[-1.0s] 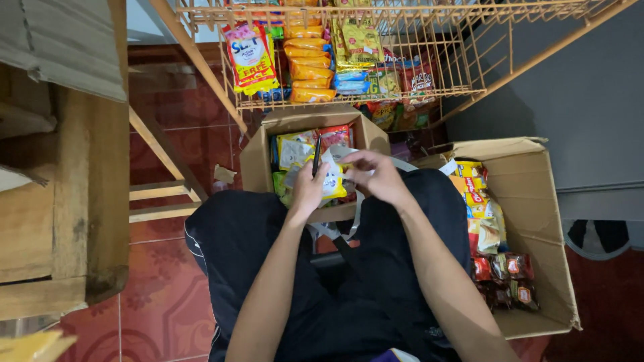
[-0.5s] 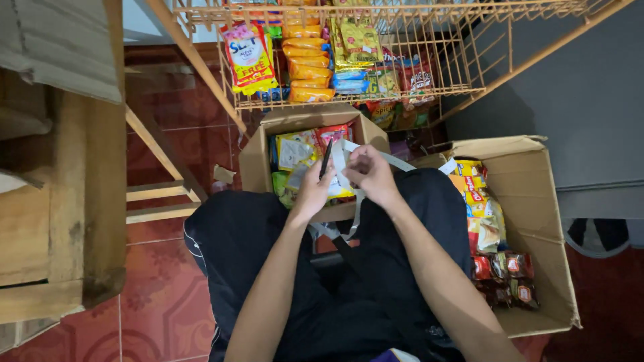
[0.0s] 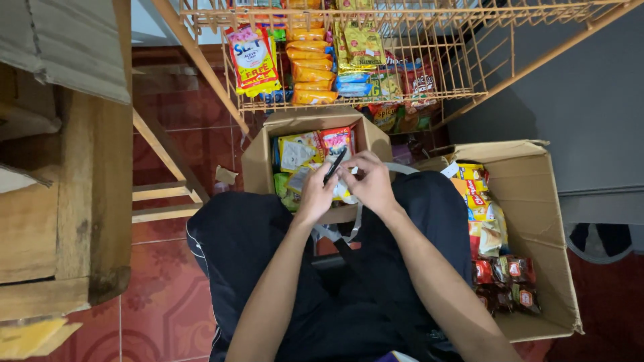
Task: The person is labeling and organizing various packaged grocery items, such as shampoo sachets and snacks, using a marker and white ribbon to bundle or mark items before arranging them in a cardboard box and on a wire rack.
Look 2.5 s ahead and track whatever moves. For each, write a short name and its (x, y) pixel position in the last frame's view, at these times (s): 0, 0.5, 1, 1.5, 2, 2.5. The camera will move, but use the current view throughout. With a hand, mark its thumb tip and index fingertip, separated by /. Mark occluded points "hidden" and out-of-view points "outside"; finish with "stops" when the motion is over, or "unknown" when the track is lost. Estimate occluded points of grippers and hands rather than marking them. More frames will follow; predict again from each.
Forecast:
black marker: (335, 165) (314, 152) (312, 149) (324, 156) (318, 184) (320, 154)
yellow and white Surf sachet: (343, 188) (341, 187) (341, 189) (338, 194) (343, 179) (340, 204)
long white ribbon strip: (394, 167) (381, 153) (378, 147) (372, 144) (369, 148) (373, 150)
left hand: (338, 173)/(335, 168) (326, 160)/(323, 159) (323, 161)/(326, 157) (333, 166)/(333, 154) (316, 157)/(329, 166) (328, 161)/(333, 141)
right hand: (341, 172)/(343, 164) (352, 162)/(351, 161) (348, 177)/(347, 172) (343, 183)/(349, 173) (370, 160)/(365, 146) (359, 155)/(341, 153)

